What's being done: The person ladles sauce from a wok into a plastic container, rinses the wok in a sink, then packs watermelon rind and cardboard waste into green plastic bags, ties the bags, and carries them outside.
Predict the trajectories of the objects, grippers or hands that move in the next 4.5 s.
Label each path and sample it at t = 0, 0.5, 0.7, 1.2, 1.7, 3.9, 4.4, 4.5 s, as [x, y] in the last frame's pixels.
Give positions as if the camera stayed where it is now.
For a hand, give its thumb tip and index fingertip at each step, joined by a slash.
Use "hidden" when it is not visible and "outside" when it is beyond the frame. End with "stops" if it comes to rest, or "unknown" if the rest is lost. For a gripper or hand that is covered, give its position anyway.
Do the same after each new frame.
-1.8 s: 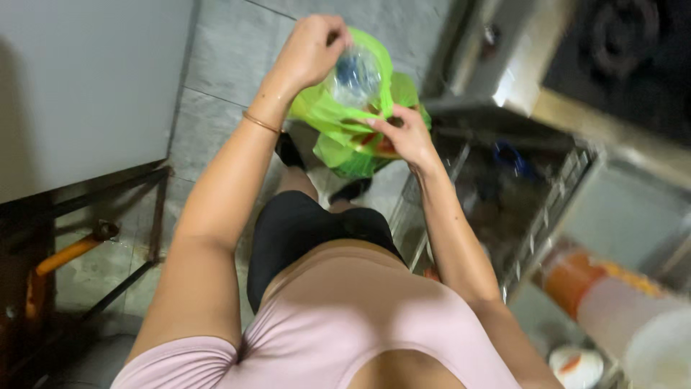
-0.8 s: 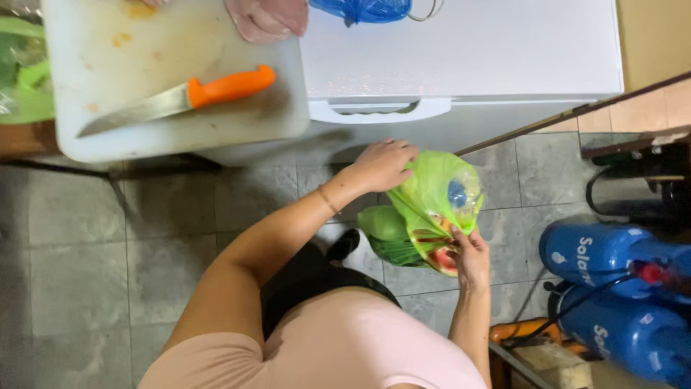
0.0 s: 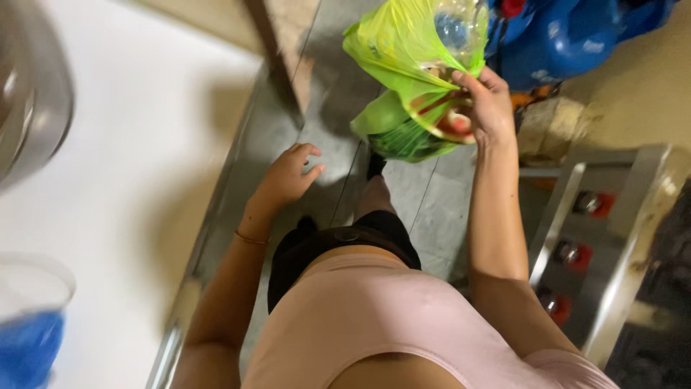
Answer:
small green bag with plastic bottle: [419, 41] outside outside outside outside outside outside outside
green bag with watermelon rind and cardboard: [416, 124] outside outside outside outside outside outside outside
left hand: [319, 169]/[314, 155] [329, 49]/[317, 37] outside outside outside outside outside outside
right hand: [458, 77]/[454, 73] outside outside outside outside outside outside outside

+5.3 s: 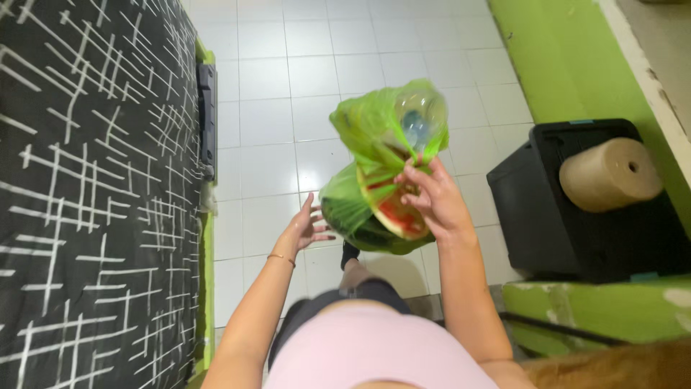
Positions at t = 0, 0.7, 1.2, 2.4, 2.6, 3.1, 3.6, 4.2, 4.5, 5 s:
small green bag with plastic bottle: [391, 122] outside outside outside outside outside outside outside outside outside
green bag with watermelon rind and cardboard: [378, 211] outside outside outside outside outside outside outside outside outside
left hand: [312, 193]/[328, 207] [330, 3]/[345, 35] outside outside outside outside outside outside outside outside
right hand: [410, 176]/[413, 165] outside outside outside outside outside outside outside outside outside

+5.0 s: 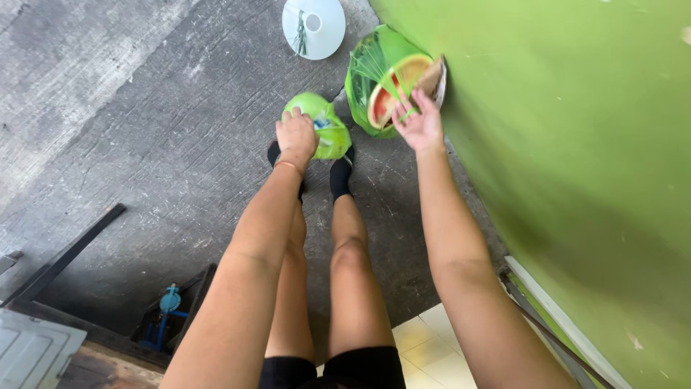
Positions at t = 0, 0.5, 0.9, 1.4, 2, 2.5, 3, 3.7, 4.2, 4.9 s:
small green bag with plastic bottle: [316, 124] [311, 99] [278, 118] [281, 116] [311, 104] [310, 110] [294, 104] [316, 87] [312, 67] [312, 67]
green bag with watermelon rind and cardboard: [393, 82] [386, 87] [377, 115] [361, 83] [368, 68] [383, 59] stops
left hand: [310, 128]/[305, 120] [311, 102]/[310, 97] [266, 132]/[261, 130] [284, 123]/[284, 119] [335, 103]/[331, 96] [298, 115]/[290, 111] [304, 116]/[310, 122] [323, 86]/[321, 118] [288, 121]/[270, 138] [445, 320]/[435, 300]
right hand: [418, 89]/[411, 91] [386, 118]/[391, 123] [383, 153]/[395, 153] [404, 110]/[400, 108] [406, 86]/[404, 70] [388, 116]/[391, 105] [386, 134]/[387, 127] [388, 124]/[390, 119] [387, 194]/[388, 192] outside/[366, 385]

